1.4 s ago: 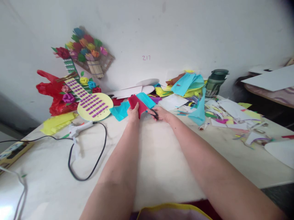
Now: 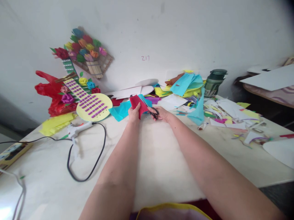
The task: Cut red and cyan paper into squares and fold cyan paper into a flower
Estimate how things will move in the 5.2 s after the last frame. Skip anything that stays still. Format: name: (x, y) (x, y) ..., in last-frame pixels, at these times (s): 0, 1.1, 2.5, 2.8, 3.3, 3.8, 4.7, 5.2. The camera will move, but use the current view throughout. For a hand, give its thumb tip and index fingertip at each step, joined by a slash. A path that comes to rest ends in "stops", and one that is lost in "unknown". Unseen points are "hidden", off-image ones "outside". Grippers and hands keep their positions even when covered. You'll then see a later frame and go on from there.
black-handled scissors: (152, 111) (152, 111) (152, 109) (151, 108) (150, 108) (148, 107) stops

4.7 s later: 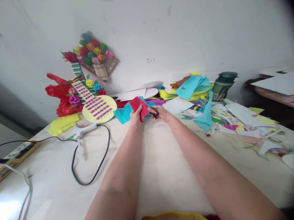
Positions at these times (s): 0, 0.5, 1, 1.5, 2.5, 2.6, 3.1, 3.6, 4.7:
long cyan paper strip: (150, 105) (150, 105) (150, 105) (150, 105) (151, 106) (151, 111) stops

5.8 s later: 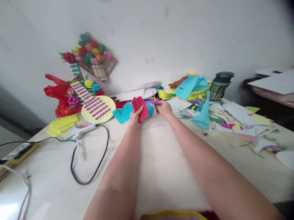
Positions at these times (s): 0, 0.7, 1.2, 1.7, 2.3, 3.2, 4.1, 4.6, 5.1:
red paper square: (140, 108) (145, 111) (149, 110) (155, 111) (155, 109) (156, 111) (157, 109) (158, 107) (160, 104)
black-handled scissors: (156, 106) (160, 119) stops
cyan paper square: hidden hidden hidden hidden (144, 115) (118, 111) (116, 112) (116, 115) (116, 115)
left hand: (143, 106)/(143, 106) (148, 109)/(146, 108) (147, 108)/(148, 108) (152, 112)/(152, 112) (151, 108)/(143, 115) (113, 111)/(117, 114) (122, 109)/(116, 105) (149, 117)/(151, 107) (141, 109)/(142, 107)

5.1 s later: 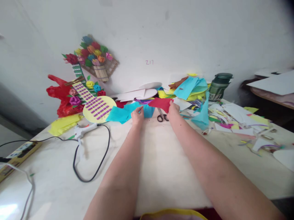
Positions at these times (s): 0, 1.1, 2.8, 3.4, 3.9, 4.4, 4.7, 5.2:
red paper square: (161, 105) (158, 106) (153, 104) (164, 115) (168, 121) (172, 120) (165, 107) (152, 116)
long cyan paper strip: (148, 111) (146, 110) (138, 98) (146, 108) (149, 113) (150, 115) (152, 117) (168, 113)
left hand: (142, 109)/(143, 107) (141, 111)/(142, 109) (138, 106)/(140, 105) (142, 113)/(138, 111) (143, 112)/(141, 108) (146, 117)/(144, 113) (147, 122)/(146, 112) (139, 115)/(141, 115)
right hand: (171, 100)/(169, 101) (166, 102)/(165, 100) (161, 93)/(159, 89) (162, 104)/(163, 106) (165, 111)/(166, 112) (168, 107)/(169, 108) (163, 94)/(160, 97) (152, 110)/(151, 111)

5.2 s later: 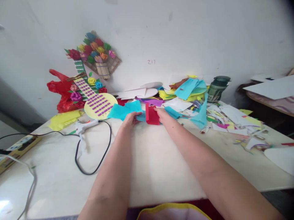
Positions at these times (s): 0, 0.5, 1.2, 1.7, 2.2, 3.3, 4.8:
red paper square: (153, 114) (148, 116) (148, 119) (147, 119) (147, 120) (146, 121) (142, 122)
left hand: (140, 113)/(142, 113) (143, 113)/(142, 114) (141, 117)/(141, 114) (143, 116)/(141, 115) (140, 120)/(139, 116) (140, 121)/(141, 115) (143, 120)/(141, 118)
right hand: (153, 109)/(152, 109) (152, 108)/(152, 109) (150, 111)/(151, 112) (149, 111)/(151, 112) (149, 112)/(152, 113) (157, 107)/(155, 109) (137, 123)/(141, 112)

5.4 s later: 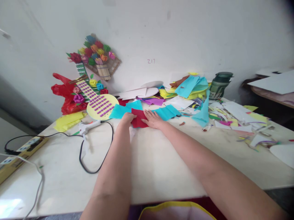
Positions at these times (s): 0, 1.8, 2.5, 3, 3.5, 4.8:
red paper square: (140, 119) (145, 120) (145, 117) (145, 117) (146, 117) (143, 115)
long cyan paper strip: (165, 113) (165, 113) (165, 112) (165, 112) (164, 112) (153, 112)
right hand: (142, 119)/(144, 111) (144, 120)/(145, 112) (143, 119)/(146, 111) (144, 119)/(147, 110) (149, 116)/(149, 110) (170, 108)/(170, 106)

